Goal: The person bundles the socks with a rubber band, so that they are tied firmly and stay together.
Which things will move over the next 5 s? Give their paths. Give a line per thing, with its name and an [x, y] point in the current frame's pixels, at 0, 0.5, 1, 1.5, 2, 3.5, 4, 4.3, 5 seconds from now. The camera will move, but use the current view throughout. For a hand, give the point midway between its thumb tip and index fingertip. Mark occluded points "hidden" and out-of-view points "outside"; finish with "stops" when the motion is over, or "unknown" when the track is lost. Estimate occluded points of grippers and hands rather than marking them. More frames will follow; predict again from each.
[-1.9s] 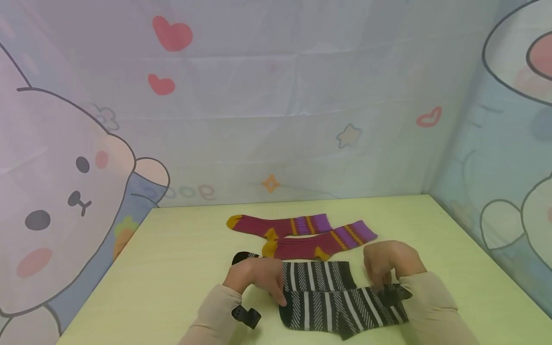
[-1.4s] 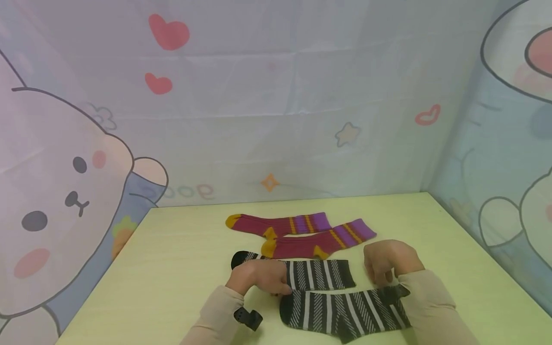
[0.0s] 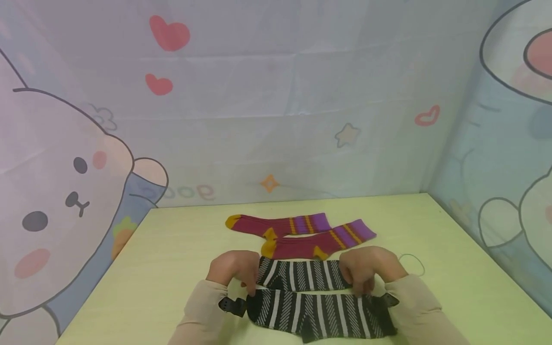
black and white striped sock: [317, 314] [307, 312] [303, 309] [302, 309] [301, 310] [302, 315] stops
left hand: [251, 284] [243, 282] [239, 281] [239, 281] [239, 281] [241, 247] [241, 249] [240, 247] [244, 244]
right hand: [350, 283] [340, 280] [334, 279] [333, 280] [336, 276] [334, 257] [338, 256] [339, 252] [337, 245]

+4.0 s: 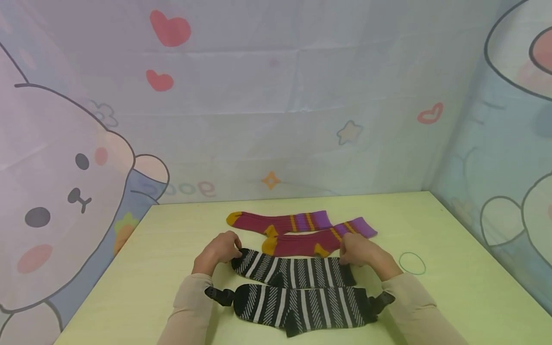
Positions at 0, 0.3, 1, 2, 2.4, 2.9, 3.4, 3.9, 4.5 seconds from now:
black and white striped sock: [294, 272] [295, 270] [296, 266] [303, 278] [303, 299] [302, 306] stops
left hand: [242, 246] [241, 244] [245, 241] [249, 256] [246, 271] [245, 280] [247, 281] [244, 280] [249, 277]
right hand: [338, 254] [340, 250] [338, 243] [356, 258] [355, 272] [353, 282] stops

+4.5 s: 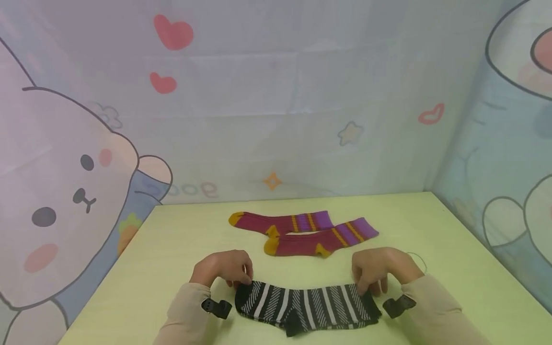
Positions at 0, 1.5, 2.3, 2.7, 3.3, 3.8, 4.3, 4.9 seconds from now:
left hand: [250, 276] [247, 279] [254, 259] [257, 239] [264, 230] [269, 233] stops
right hand: [355, 284] [361, 291] [351, 261] [351, 236] [357, 215] [361, 222] [358, 223] [353, 216]

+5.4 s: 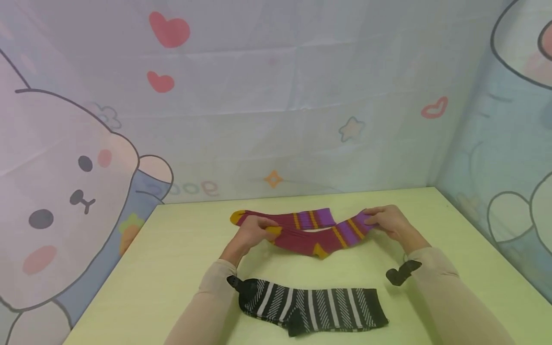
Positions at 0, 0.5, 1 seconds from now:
left hand: [275, 227] [268, 224] [263, 221]

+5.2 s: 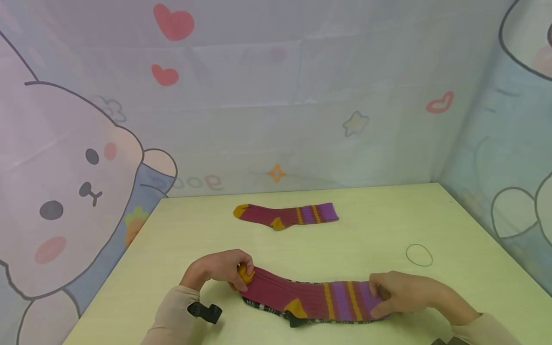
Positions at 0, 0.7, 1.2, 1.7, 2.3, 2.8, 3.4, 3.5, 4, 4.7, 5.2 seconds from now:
maroon sock with purple cuff: [305, 298] [306, 298] [306, 298] [306, 298] [306, 297] [306, 295] [308, 289] stops
left hand: [247, 276] [245, 281] [247, 280] [247, 281] [249, 278] [250, 275] [249, 275] [249, 275] [248, 275] [246, 243] [236, 211]
right hand: [366, 296] [366, 296] [365, 296] [365, 295] [364, 295] [364, 288] [361, 277] [361, 275] [361, 271] [337, 239] [326, 211]

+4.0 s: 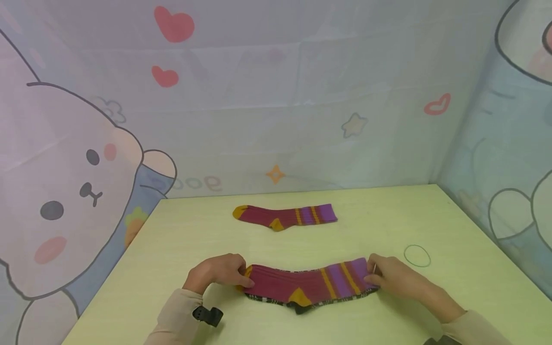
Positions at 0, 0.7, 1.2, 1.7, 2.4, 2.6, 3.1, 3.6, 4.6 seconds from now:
left hand: [247, 275] [245, 244] [235, 211] [233, 205] [236, 203] [237, 204] [239, 205] [242, 209] [241, 205]
right hand: [359, 271] [336, 239] [325, 212] [323, 205] [327, 207] [326, 207] [325, 210] [320, 206] [327, 207]

